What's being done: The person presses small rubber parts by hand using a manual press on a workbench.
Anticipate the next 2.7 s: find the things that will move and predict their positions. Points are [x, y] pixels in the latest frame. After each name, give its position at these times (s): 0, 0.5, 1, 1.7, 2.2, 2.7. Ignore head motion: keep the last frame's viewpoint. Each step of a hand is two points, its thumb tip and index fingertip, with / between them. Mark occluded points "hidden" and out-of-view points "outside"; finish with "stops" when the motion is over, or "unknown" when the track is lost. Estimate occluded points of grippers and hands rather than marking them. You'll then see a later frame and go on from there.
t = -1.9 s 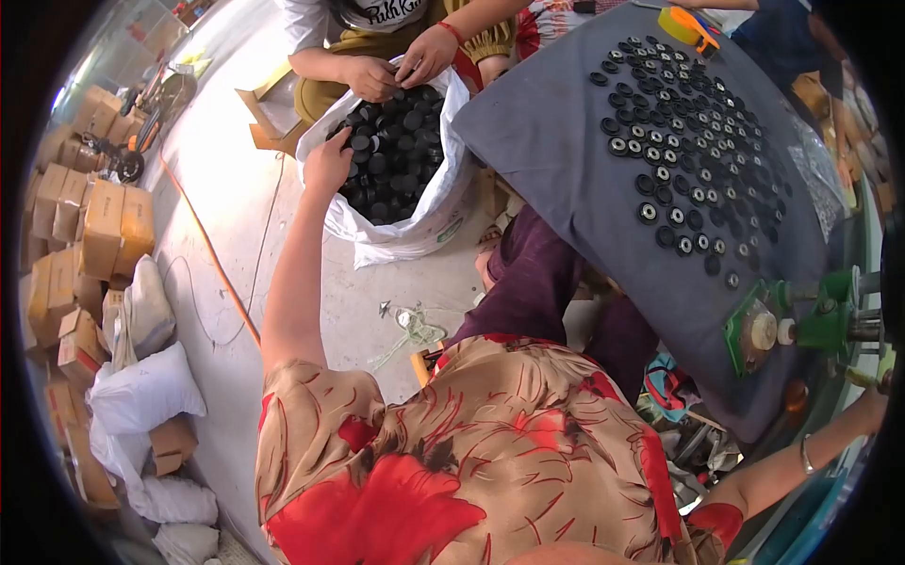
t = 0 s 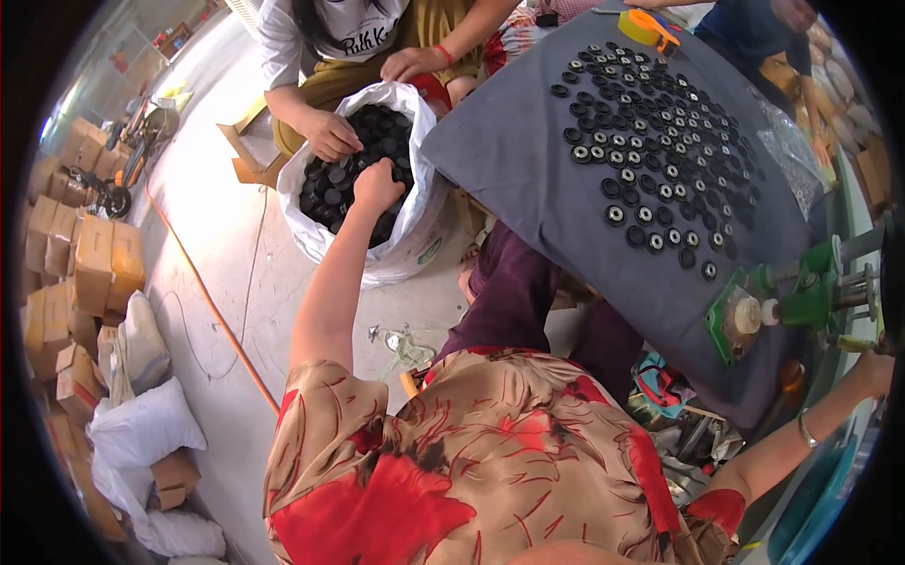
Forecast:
press lever with red knob: hidden hidden [858, 338] [855, 339] [852, 346] [800, 385]
black round rubber cap: hidden [397, 158] [547, 206] [728, 292] [735, 296] [736, 298]
left hand: [398, 184]/[388, 172] [404, 169]/[396, 152] [546, 220]/[548, 192] [719, 303]/[730, 281] [734, 319]/[745, 295] [736, 322]/[747, 294]

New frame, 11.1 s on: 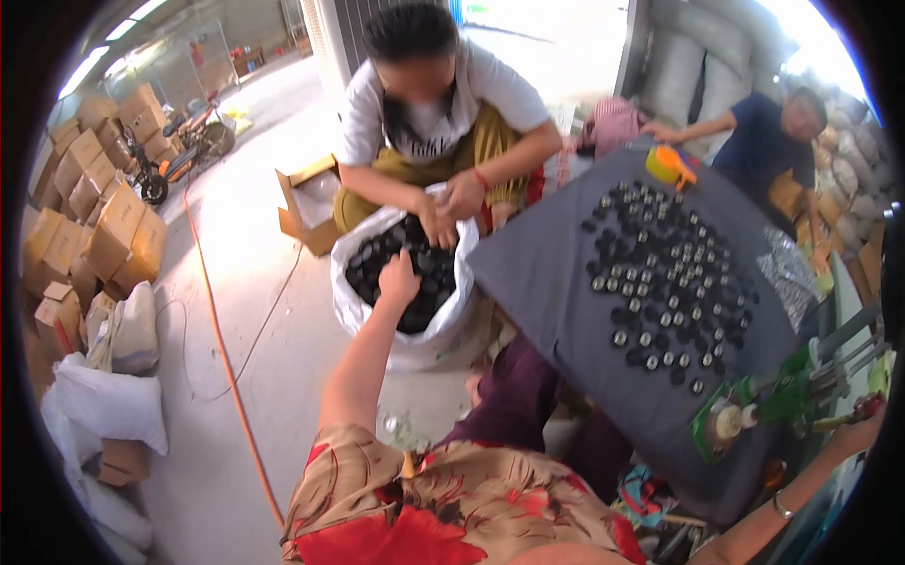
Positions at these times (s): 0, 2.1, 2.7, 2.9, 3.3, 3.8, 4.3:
black round rubber cap: hidden hidden hidden hidden hidden [435, 264] [533, 311]
left hand: [417, 275]/[404, 253] [438, 337]/[424, 329] [425, 348]/[424, 344] [415, 303]/[417, 294] [426, 269]/[429, 255] [429, 266]/[429, 256] [530, 320]/[525, 296]

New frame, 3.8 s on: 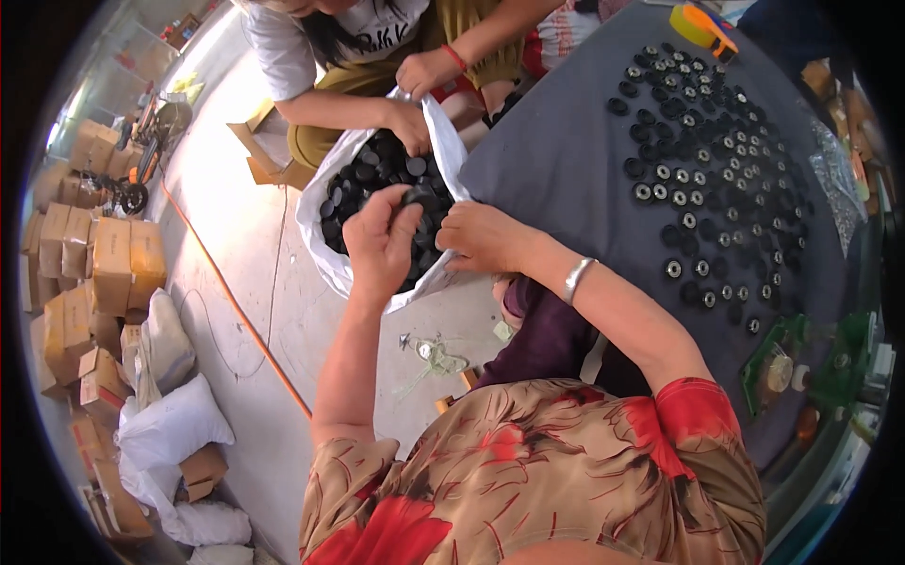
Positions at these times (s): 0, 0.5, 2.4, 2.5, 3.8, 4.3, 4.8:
black round rubber cap: [417, 202] [562, 284] [701, 359] [708, 361] [759, 347] [756, 334] [773, 348]
left hand: [409, 207]/[407, 192] [559, 294]/[548, 262] [693, 372]/[704, 350] [701, 372]/[710, 350] [752, 359]/[778, 330] [745, 347]/[772, 322] [769, 365]/[785, 337]
right hand: [450, 257]/[448, 246] [564, 297]/[570, 266] [691, 383]/[716, 376] [695, 387]/[724, 380] unknown

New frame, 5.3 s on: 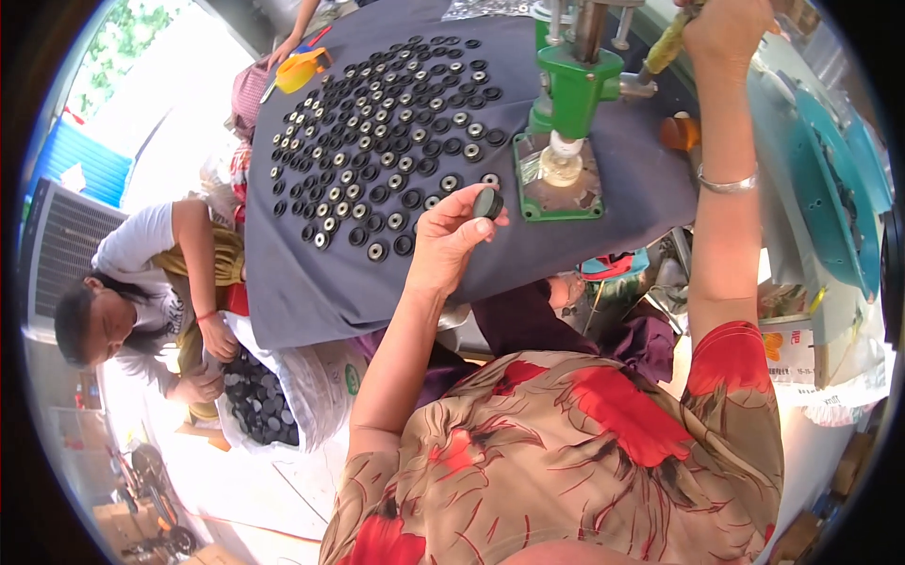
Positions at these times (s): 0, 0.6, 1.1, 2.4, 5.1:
press lever with red knob: [666, 45] [663, 32] [680, 24] stops
black round rubber cap: [488, 205] [379, 232] [239, 370] hidden hidden
left hand: [488, 221]/[491, 187] [364, 261]/[385, 211] [242, 371]/[229, 368] [238, 407]/[239, 384] [245, 266]/[221, 277]

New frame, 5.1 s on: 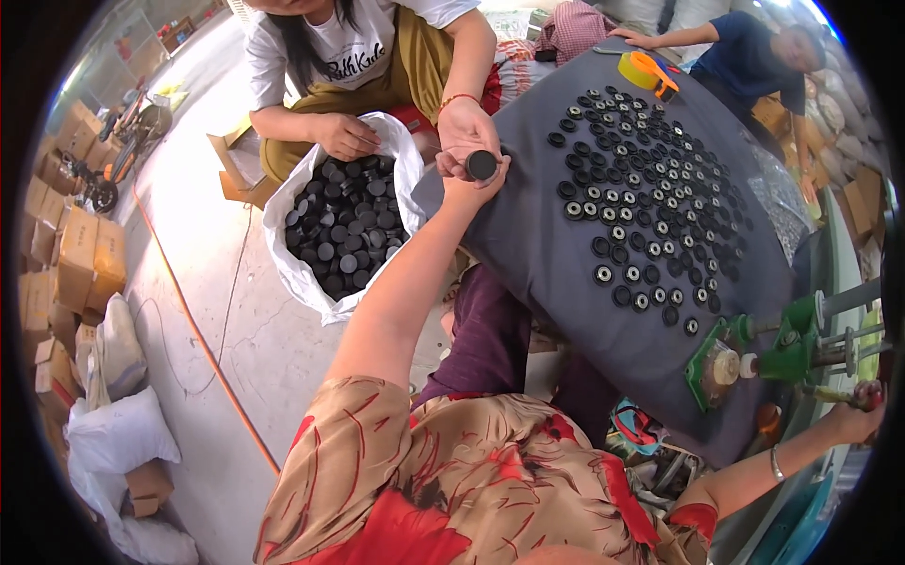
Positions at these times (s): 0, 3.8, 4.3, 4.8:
left hand: [482, 126]/[460, 105] [561, 248]/[556, 213] stops

